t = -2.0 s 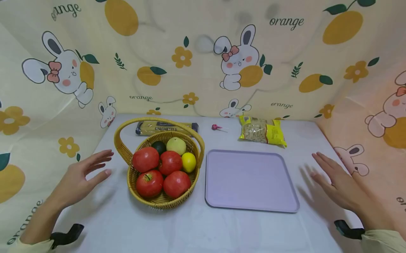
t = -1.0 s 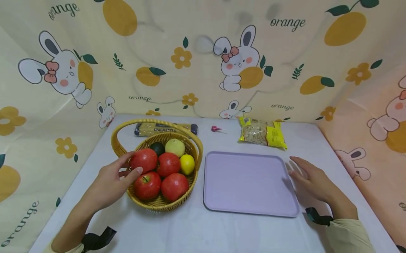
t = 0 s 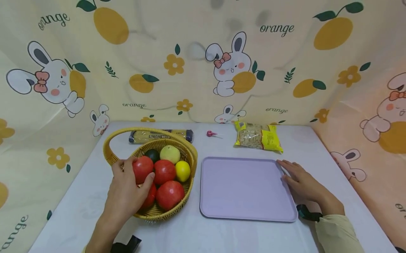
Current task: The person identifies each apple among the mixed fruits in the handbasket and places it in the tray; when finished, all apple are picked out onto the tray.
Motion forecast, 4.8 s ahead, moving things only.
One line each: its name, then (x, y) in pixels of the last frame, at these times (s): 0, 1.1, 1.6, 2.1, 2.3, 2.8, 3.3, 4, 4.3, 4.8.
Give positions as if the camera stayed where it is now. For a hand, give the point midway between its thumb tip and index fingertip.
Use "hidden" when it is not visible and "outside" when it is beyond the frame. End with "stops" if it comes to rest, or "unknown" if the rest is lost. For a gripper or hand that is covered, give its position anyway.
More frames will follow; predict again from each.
red apple: (141, 169) (142, 165) (141, 165) (152, 177) (163, 186) (213, 196) (252, 190) (278, 165) (272, 165) (270, 172)
left hand: (148, 167) (147, 162) (147, 161) (160, 172) (168, 182) (218, 192) (257, 187) (284, 162) (280, 162) (276, 170)

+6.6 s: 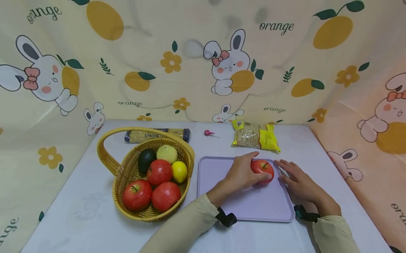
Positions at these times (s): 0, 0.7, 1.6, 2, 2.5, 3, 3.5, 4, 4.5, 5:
red apple: (137, 195) (137, 195) (137, 195) (137, 195) (138, 195) (139, 194) (136, 187) (143, 182) (168, 195) (199, 197)
left hand: (268, 164) (273, 176) (156, 188) (138, 187) (147, 194) (149, 196) (147, 186) (152, 178) (176, 192) (206, 195)

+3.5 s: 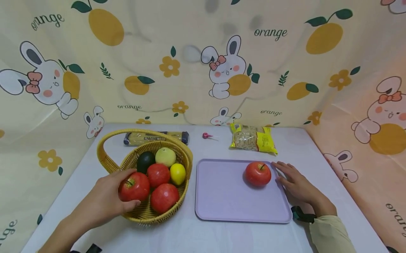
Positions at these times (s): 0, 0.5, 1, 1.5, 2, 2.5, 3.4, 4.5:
red apple: (134, 188) (142, 182) (166, 195) (196, 197) (227, 197) (259, 202) (271, 197) (267, 203)
left hand: (145, 187) (151, 179) (173, 193) (203, 195) (234, 196) (266, 199) (277, 195) (274, 202)

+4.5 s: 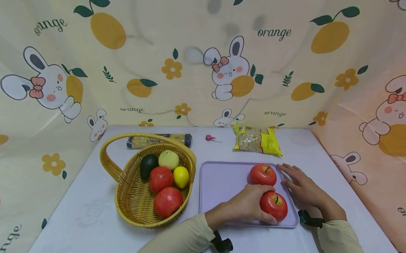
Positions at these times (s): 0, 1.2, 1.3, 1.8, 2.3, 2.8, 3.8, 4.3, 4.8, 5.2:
red apple: (161, 179) (161, 179) (161, 179) (161, 179) (161, 179) (161, 179) (160, 179) (146, 183) (147, 183) (146, 176)
left hand: (279, 205) (279, 207) (279, 207) (274, 200) (224, 183) (157, 174) (166, 175) (157, 180) (154, 181) (154, 172)

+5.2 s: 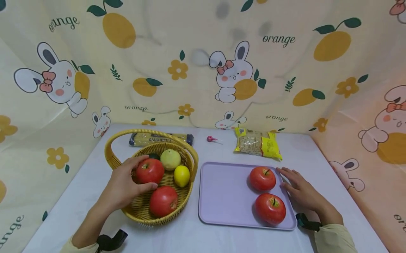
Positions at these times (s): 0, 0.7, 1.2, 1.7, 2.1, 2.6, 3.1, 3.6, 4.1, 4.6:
red apple: (150, 172) (174, 181) (220, 181) (246, 167) (246, 169) (236, 173) stops
left hand: (157, 170) (182, 180) (228, 180) (253, 164) (252, 165) (241, 170) (243, 174) (242, 174) (251, 167) (229, 182)

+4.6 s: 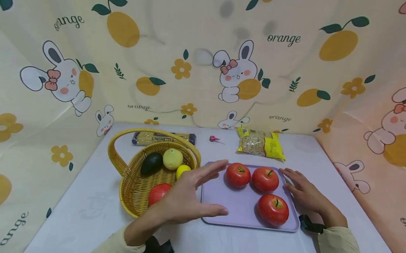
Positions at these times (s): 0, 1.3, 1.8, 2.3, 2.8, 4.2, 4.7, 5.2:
red apple with pale patch: (160, 195) (160, 188) (161, 189) (162, 185) (166, 185) (239, 190) (245, 199) (246, 201)
left hand: (232, 182) (170, 187) (170, 186) (169, 184) (174, 184) (249, 189) (254, 197) (255, 200)

